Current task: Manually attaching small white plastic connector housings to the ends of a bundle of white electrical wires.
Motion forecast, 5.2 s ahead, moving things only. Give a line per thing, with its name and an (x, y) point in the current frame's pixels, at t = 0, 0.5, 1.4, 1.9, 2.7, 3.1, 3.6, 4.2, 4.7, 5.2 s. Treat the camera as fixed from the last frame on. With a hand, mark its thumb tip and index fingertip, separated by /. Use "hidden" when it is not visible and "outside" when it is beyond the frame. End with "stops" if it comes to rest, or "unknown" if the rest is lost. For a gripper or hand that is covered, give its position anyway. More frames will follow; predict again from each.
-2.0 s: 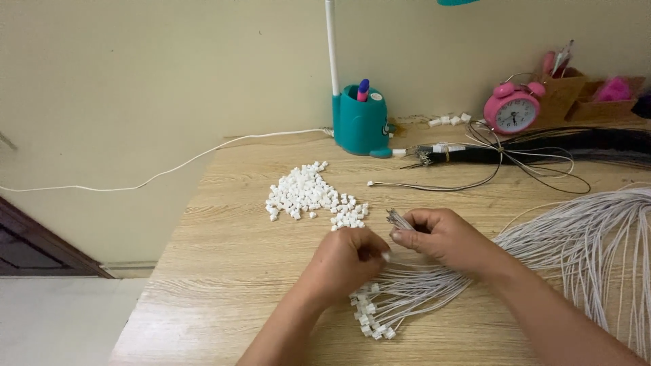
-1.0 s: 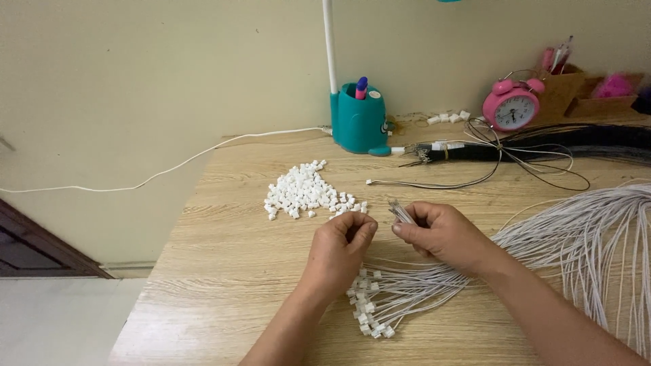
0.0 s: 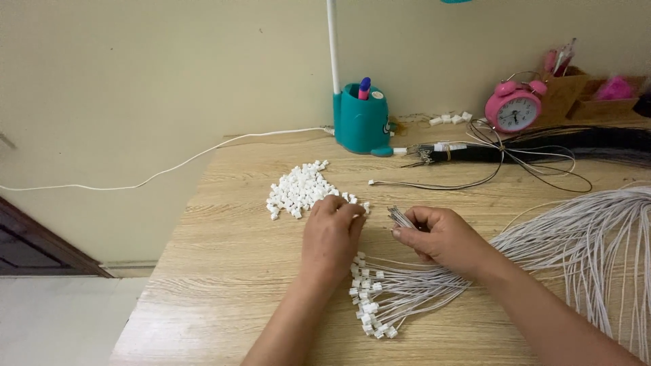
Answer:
small white connector housing: hidden (383, 220) (382, 225) (383, 227) (383, 226) (384, 227) (385, 231) (381, 259) hidden hidden
left hand: (360, 216)/(362, 211) (379, 225)/(381, 214) (378, 229)/(382, 218) (379, 229)/(382, 219) (381, 230)/(381, 221) (381, 230)/(383, 222) (381, 233)/(384, 225) (375, 258)/(388, 259) (379, 252)/(388, 249) (385, 253)/(395, 249)
right hand: (396, 236)/(400, 240) (396, 234)/(401, 235) (396, 234)/(399, 237) (392, 225)/(394, 232) (398, 231)/(402, 232) (397, 231)/(403, 234) (391, 236)/(404, 243) (396, 231)/(393, 237) (392, 245)/(394, 244) (387, 257)/(396, 251)

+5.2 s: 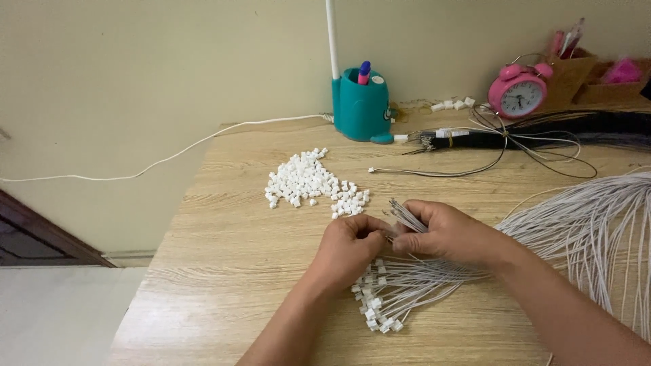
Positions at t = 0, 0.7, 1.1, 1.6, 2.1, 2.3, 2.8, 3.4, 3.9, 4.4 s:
bundle of white wires with metal tips: (407, 217) (412, 196) (415, 193) (411, 195) (395, 225) (416, 227) (406, 216) (404, 216) (404, 215) (401, 233)
bunch of white wires with connectors: (409, 284) (409, 284) (409, 284) (409, 284) (409, 284) (409, 284) (409, 284) (409, 284) (409, 284) (422, 290)
left hand: (384, 241)/(394, 237) (396, 277)/(388, 250) (389, 244)/(392, 239) (365, 222)/(371, 222) (354, 186)/(360, 176) (418, 224)/(411, 195) (390, 225)/(387, 216) (391, 225)/(392, 230) (384, 204)/(377, 175) (388, 313)/(391, 304)
right hand: (386, 245)/(395, 238) (404, 209)/(404, 210) (406, 209)/(405, 207) (408, 213)/(407, 212) (394, 234)/(395, 242) (392, 238)/(396, 246) (396, 229)/(404, 233) (400, 230)/(405, 232) (401, 226)/(404, 235) (394, 249)/(405, 258)

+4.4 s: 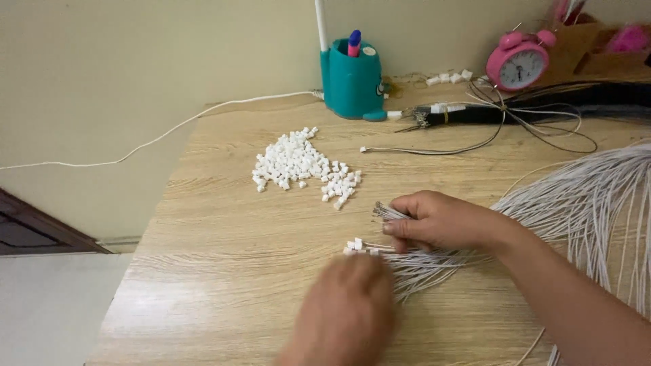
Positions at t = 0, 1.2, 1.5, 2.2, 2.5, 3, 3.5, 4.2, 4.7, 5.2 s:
bundle of white wires with metal tips: (392, 213) (393, 201) (394, 202) (395, 203) (398, 194) (399, 191) (397, 191) (398, 190) (403, 186) (403, 185)
left hand: (378, 296)/(381, 285) (363, 298)/(359, 282) (368, 297)/(366, 279) (358, 268)/(358, 269) (337, 226)/(347, 201) (328, 210)/(326, 198) (344, 201)/(343, 193) (361, 195)/(364, 183) (362, 198)/(363, 191) (368, 206)/(370, 195)
right hand: (384, 230)/(396, 239) (386, 213)/(392, 229) (386, 215)/(392, 229) (390, 216)/(395, 228) (392, 209)/(397, 223) (393, 209)/(399, 217) (393, 209)/(400, 217) (389, 207)/(403, 217) (390, 203)/(408, 208) (386, 200)/(402, 208)

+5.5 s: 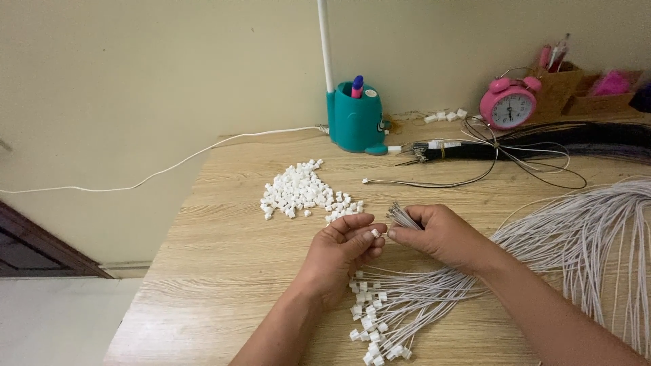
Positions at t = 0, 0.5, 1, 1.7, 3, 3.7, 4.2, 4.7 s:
bundle of white wires with metal tips: (404, 218) (402, 220) (397, 221) (391, 229) (394, 224) (394, 223) (395, 223) (398, 219)
left hand: (372, 234)/(371, 221) (375, 235)/(374, 225) (374, 233)/(376, 226) (378, 235)/(381, 239) (336, 230)/(328, 219) (365, 226)/(371, 222) (373, 231)/(372, 229) (371, 229)/(373, 222)
right hand: (390, 232)/(393, 241) (389, 237)/(393, 239) (384, 235)/(392, 245) (379, 242)/(388, 250) (385, 235)/(396, 249) (385, 236)/(392, 245) (387, 235)/(392, 243) (388, 230)/(396, 238)

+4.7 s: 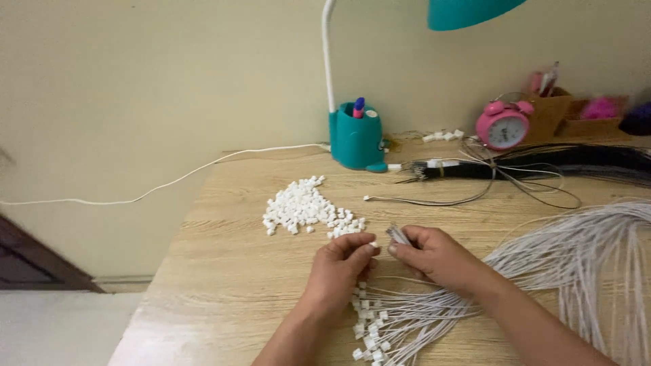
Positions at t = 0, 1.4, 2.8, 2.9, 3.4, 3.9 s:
right hand: (389, 248)/(397, 256) (390, 249)/(398, 257) (390, 248)/(406, 256) (387, 250)/(404, 258) (388, 250)/(394, 259) (387, 251)/(410, 261)

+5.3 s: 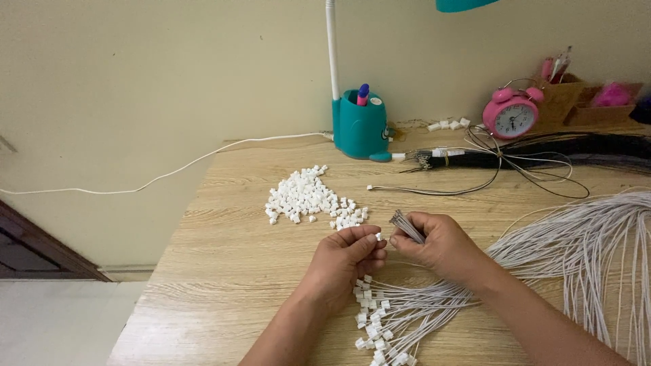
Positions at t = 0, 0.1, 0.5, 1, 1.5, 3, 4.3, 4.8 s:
small white connector housing: (378, 237) (378, 237) (380, 238) (386, 241) hidden hidden (372, 266) (372, 266)
left hand: (375, 239)/(377, 232) (375, 238)/(377, 233) (377, 239)/(378, 232) (383, 242)/(384, 240) (391, 247)/(384, 260) (390, 245)/(386, 237) (342, 229)/(344, 221) (352, 235)/(349, 232)
right hand: (394, 240)/(396, 243) (393, 240)/(397, 243) (394, 241)/(398, 244) (391, 242)/(394, 251) (387, 247)/(405, 256) (394, 239)/(409, 248) (398, 237)/(394, 235) (396, 241)/(397, 241)

